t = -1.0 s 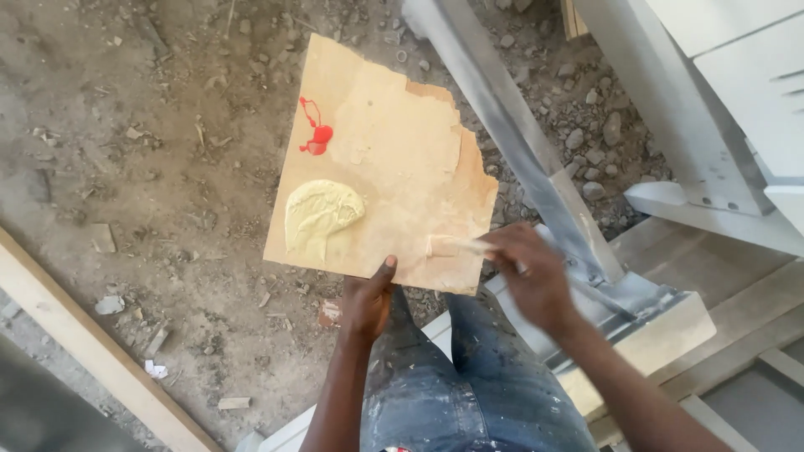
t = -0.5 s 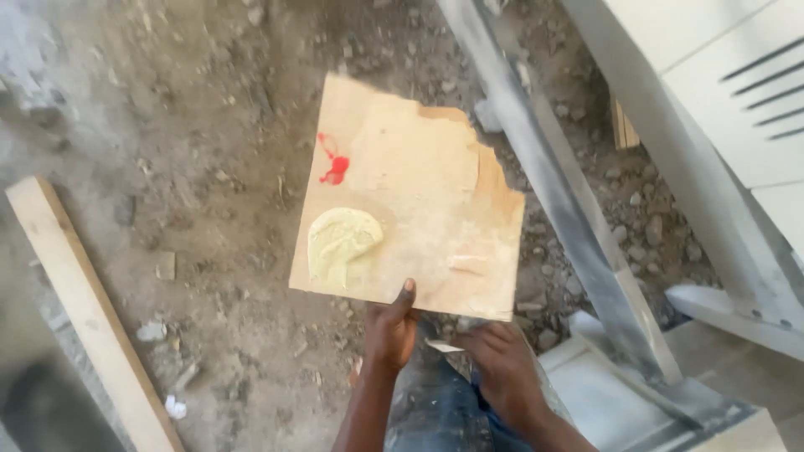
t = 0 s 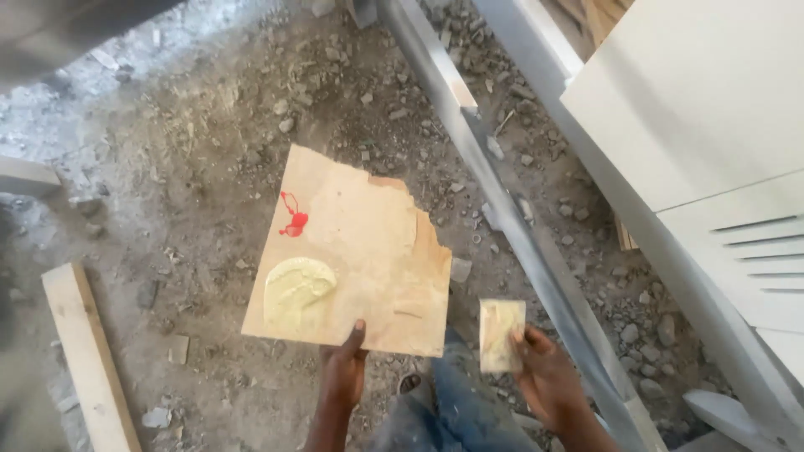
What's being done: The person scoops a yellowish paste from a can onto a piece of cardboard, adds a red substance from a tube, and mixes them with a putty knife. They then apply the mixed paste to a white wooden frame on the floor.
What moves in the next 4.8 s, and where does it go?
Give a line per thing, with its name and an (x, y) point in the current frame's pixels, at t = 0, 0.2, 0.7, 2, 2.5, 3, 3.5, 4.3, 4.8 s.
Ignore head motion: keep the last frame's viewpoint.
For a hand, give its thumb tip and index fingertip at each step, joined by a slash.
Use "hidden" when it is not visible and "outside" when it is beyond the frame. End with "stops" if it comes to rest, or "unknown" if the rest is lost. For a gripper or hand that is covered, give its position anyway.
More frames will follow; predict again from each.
cardboard mixing board with paste: (352, 257) (353, 219) (326, 100) (292, 52) (277, 53) (276, 49) (272, 38) (306, 10) outside
small flat putty spreader: (502, 335) (495, 266) (437, 77) outside outside outside outside outside outside
left hand: (362, 322)/(349, 299) (359, 274)/(350, 259) (322, 138)/(311, 142) (277, 70)/(270, 75) (257, 70)/(251, 80) (256, 64)/(249, 75) (252, 53)/(249, 65) (296, 29)/(287, 41) outside/(284, 14)
right hand: (514, 334)/(506, 324) (501, 262)/(492, 252) (434, 73)/(437, 81) outside outside outside outside outside outside

